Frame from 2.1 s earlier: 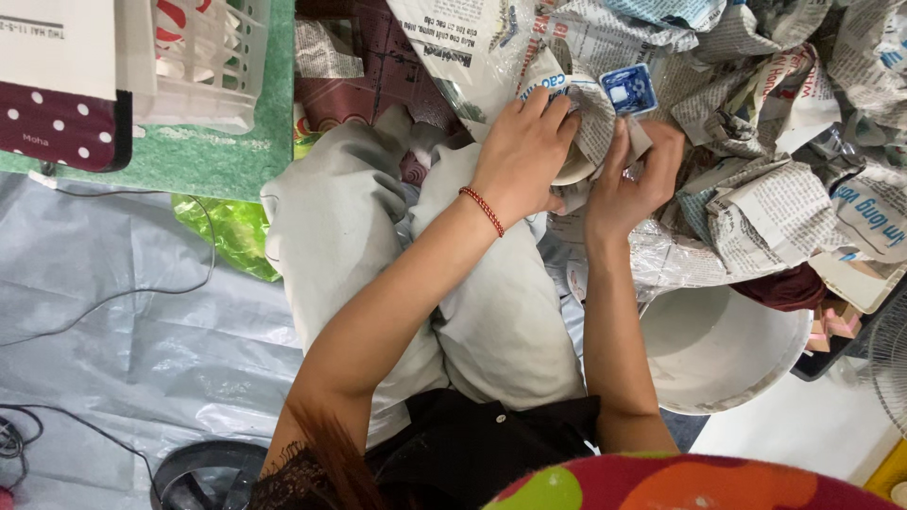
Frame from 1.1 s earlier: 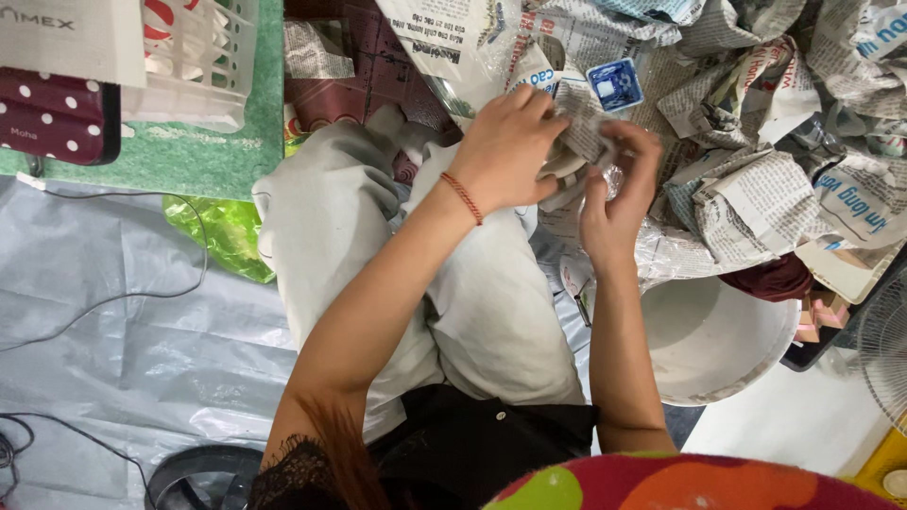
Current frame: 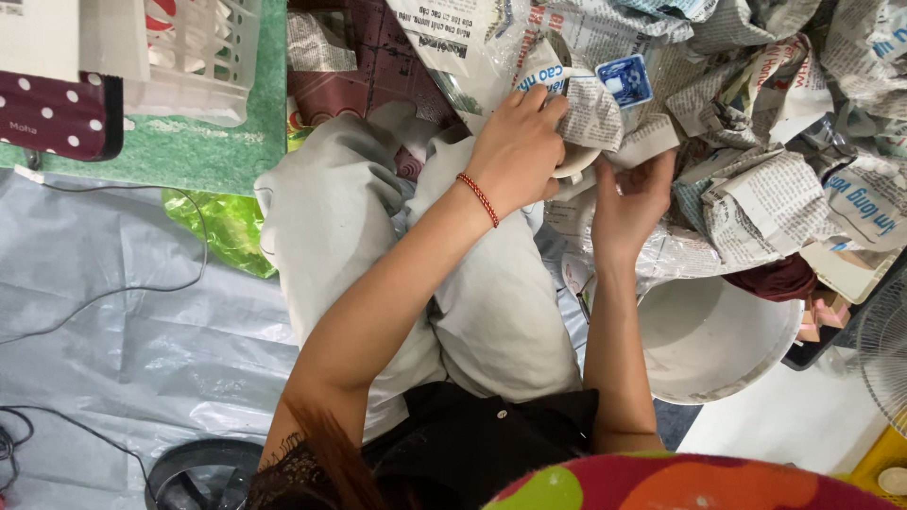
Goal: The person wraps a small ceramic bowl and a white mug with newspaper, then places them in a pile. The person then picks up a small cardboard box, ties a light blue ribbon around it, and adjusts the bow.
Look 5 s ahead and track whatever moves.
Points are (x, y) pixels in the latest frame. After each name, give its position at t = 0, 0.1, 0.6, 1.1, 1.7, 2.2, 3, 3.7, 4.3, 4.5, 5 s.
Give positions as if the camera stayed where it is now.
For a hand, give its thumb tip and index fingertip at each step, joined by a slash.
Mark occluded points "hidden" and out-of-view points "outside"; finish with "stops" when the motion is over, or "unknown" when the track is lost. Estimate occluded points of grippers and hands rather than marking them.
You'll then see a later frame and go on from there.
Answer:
white ceramic mug: (572, 144) (573, 143) (572, 141) (576, 124) (577, 121) (577, 124) (575, 120) (567, 146) (533, 150) stops
newspaper wrapping sheet with blue headline: (581, 102) (582, 101) (585, 102) (602, 124) (562, 78) (568, 75) (572, 96) (569, 93) (546, 93) (552, 95) (553, 95)
left hand: (549, 185)/(545, 168) (546, 186)/(543, 167) (546, 186)/(540, 161) (546, 187)/(543, 161) (546, 155)/(544, 155) (548, 152)/(544, 152) (554, 183)/(562, 144) (551, 188)/(553, 159) (528, 100)/(537, 52) (526, 108)/(518, 58) (531, 98)/(541, 60)
right hand: (600, 159)/(630, 139) (600, 154)/(621, 136) (605, 150)/(622, 139) (561, 195)/(591, 168) (606, 168)/(642, 133) (631, 127)/(633, 140) (627, 130)/(649, 125) (578, 143)/(582, 127) (567, 112)/(596, 98) (579, 111)/(599, 71) (585, 117)/(579, 69)

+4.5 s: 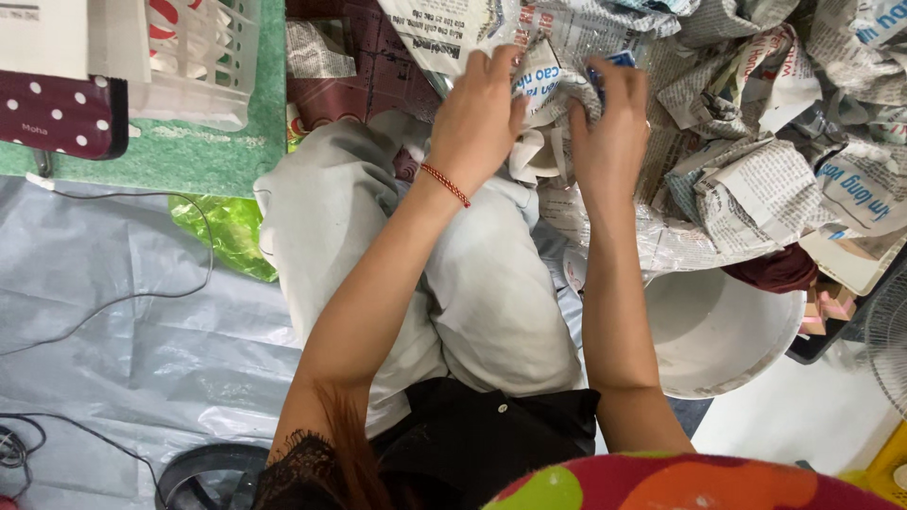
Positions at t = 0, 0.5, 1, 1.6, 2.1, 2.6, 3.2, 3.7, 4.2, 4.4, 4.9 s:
white ceramic mug: (533, 142) (534, 143) (534, 142) (540, 143) (538, 142) (546, 140) (544, 149) (562, 138) outside outside hidden
newspaper wrapping sheet with blue headline: (548, 88) (550, 88) (548, 86) (553, 87) (551, 86) (557, 81) (555, 92) (577, 77) outside outside outside
left hand: (524, 101)/(514, 52) (528, 91)/(538, 54) (518, 114)/(481, 100) (526, 122)/(519, 116) (520, 150)/(527, 134) (534, 125)/(535, 113) (524, 185)/(517, 167) (544, 169)/(535, 145) outside outside outside
right hand: (576, 103)/(594, 63) (582, 109)/(574, 61) (582, 107)/(576, 66) (585, 108)/(577, 61) (583, 110)/(579, 66) (580, 109)/(577, 62) (586, 115)/(581, 69) (625, 79)/(629, 36) unknown

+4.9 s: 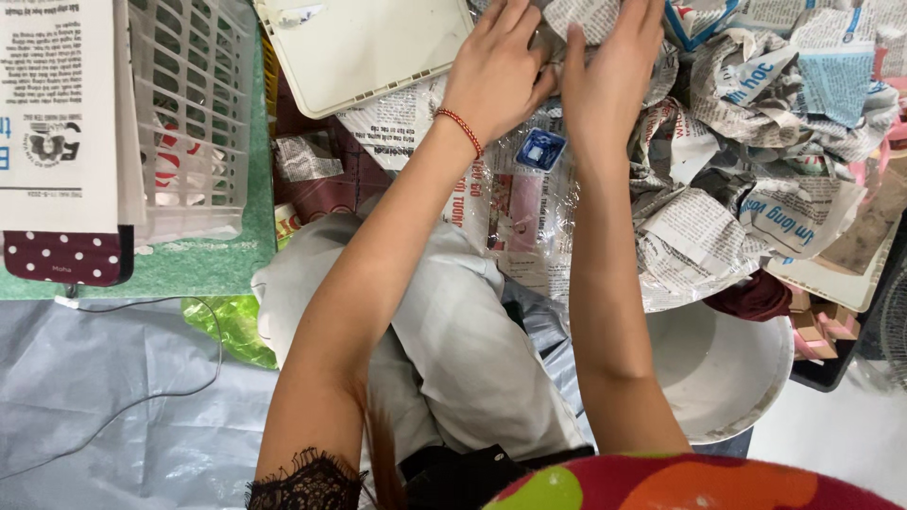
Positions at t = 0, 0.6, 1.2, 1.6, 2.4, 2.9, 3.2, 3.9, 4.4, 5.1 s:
newspaper wrapping sheet with blue headline: (571, 20) (564, 16) outside outside outside stops
small blue square ceramic dish: (540, 150) (537, 149) (614, 106) outside (559, 13) outside stops
left hand: (553, 71)/(534, 50) (553, 67)/(552, 48) (556, 69)/(558, 47) (551, 74)/(553, 53) (503, 80)/(499, 28) (398, 109)/(375, 61) (383, 121)/(377, 80) (575, 90)/(585, 62) (814, 104)/(857, 67) outside
right hand: (571, 33)/outside (544, 154)/(559, 124) (586, 125)/(642, 91) (555, 12)/outside (540, 28)/outside (402, 116)/(385, 84) (386, 144)/(376, 95) (565, 114)/(563, 78) (815, 115)/(822, 87) outside

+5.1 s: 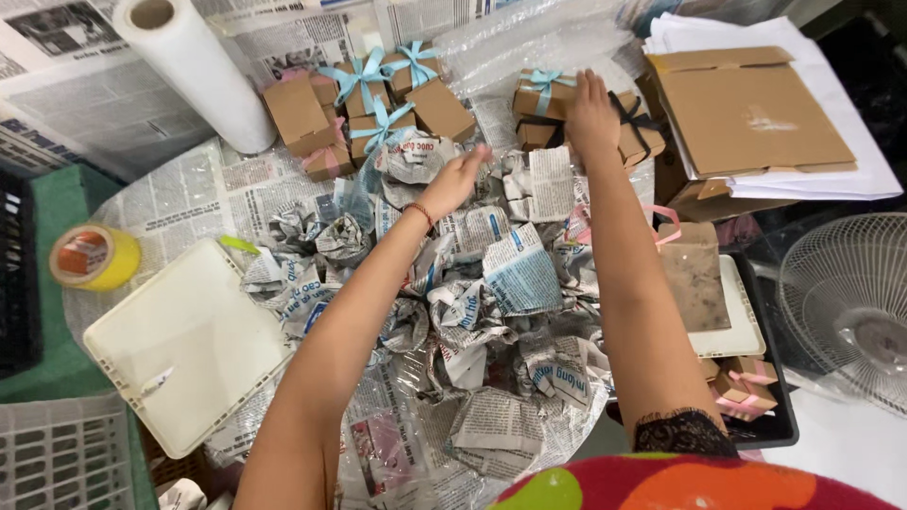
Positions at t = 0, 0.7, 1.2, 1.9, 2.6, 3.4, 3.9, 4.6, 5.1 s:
small brown cardboard box: (546, 96) (489, 119) (321, 418) (206, 476) (181, 478) (156, 496) (172, 476) (125, 498) (150, 485)
light blue ribbon: (546, 84) (485, 99) (313, 413) (209, 466) (178, 473) outside (134, 502) outside (133, 496)
left hand: (481, 150)/(492, 152) (470, 196)/(407, 135) (332, 478)/(267, 376) (159, 481)/(207, 437) (110, 500)/(159, 454) outside/(131, 465) outside/(158, 456) outside/(94, 466) outside/(138, 456)
right hand: (572, 113)/(577, 73) (534, 160)/(533, 124) (350, 426)/(338, 386) (198, 460)/(218, 449) (221, 434)/(227, 446) outside/(142, 508) outside (184, 496)/(207, 459) outside

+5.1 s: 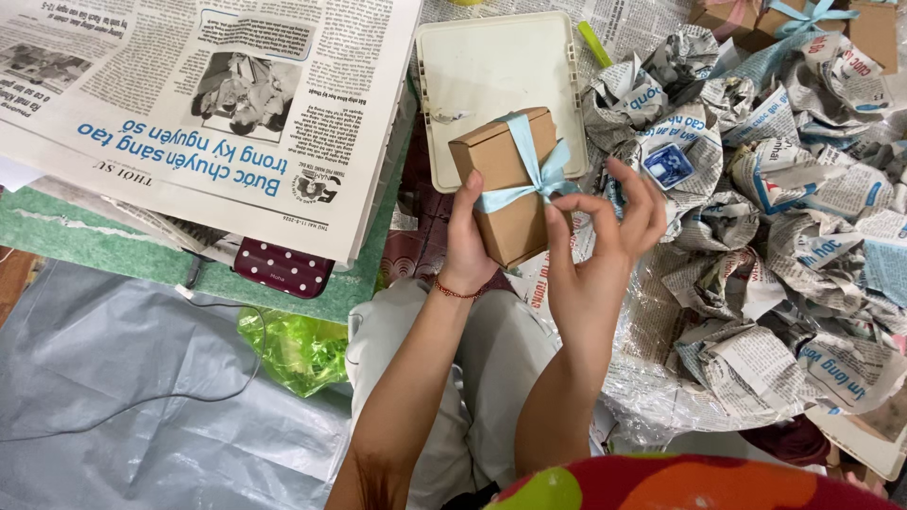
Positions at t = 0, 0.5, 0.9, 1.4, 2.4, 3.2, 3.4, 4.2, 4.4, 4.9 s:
small brown cardboard box: (510, 186) (497, 169) (515, 179) (551, 175) (589, 177) (569, 178) (572, 177) (595, 204) (596, 202) (605, 202)
light blue ribbon: (540, 184) (498, 199) (532, 206) (574, 183) (571, 173) (569, 187) (576, 191) (579, 186) (575, 189) (568, 182)
left hand: (470, 172)/(515, 156) (441, 155)/(490, 134) (459, 177)/(500, 155) (544, 189)/(504, 117) (540, 190)/(542, 159) (550, 203)/(539, 139) (556, 211)/(544, 141) (586, 241)/(560, 186) (568, 228)/(545, 181) (590, 249)/(600, 205)
right hand: (546, 211)/(556, 212) (536, 234)/(535, 229) (566, 209)/(591, 174) (593, 202)/(572, 163) (617, 186)/(585, 157) (606, 178)/(606, 150) (623, 179)/(601, 151) (590, 193)/(580, 160) (589, 185)/(568, 156) (598, 200)/(578, 164)

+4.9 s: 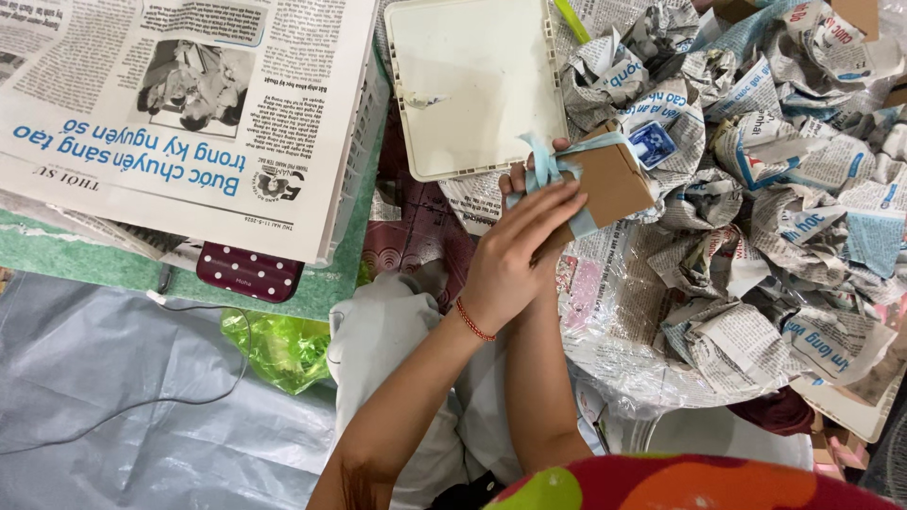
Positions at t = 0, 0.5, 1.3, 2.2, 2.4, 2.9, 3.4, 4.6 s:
small brown cardboard box: (588, 187) (566, 171) (557, 169) (549, 187) (555, 170) (565, 160) (543, 162) (524, 188)
light blue ribbon: (550, 167) (526, 160) (519, 155) (516, 167) (541, 184) (565, 192) (557, 161) (520, 191)
left hand: (573, 238)/(582, 193) (530, 214)/(542, 180) (514, 210)/(523, 175) (497, 229)/(502, 200) (521, 216)/(536, 176) (517, 199)/(538, 146) (504, 199)/(516, 139) (419, 192)/(509, 168)
right hand: (582, 184)/(560, 147) (590, 199)/(566, 156) (576, 204)/(553, 173) (564, 202)/(550, 173) (558, 201)/(552, 173) (594, 185)/(573, 148) (565, 164)/(573, 155) (594, 172)/(597, 161)

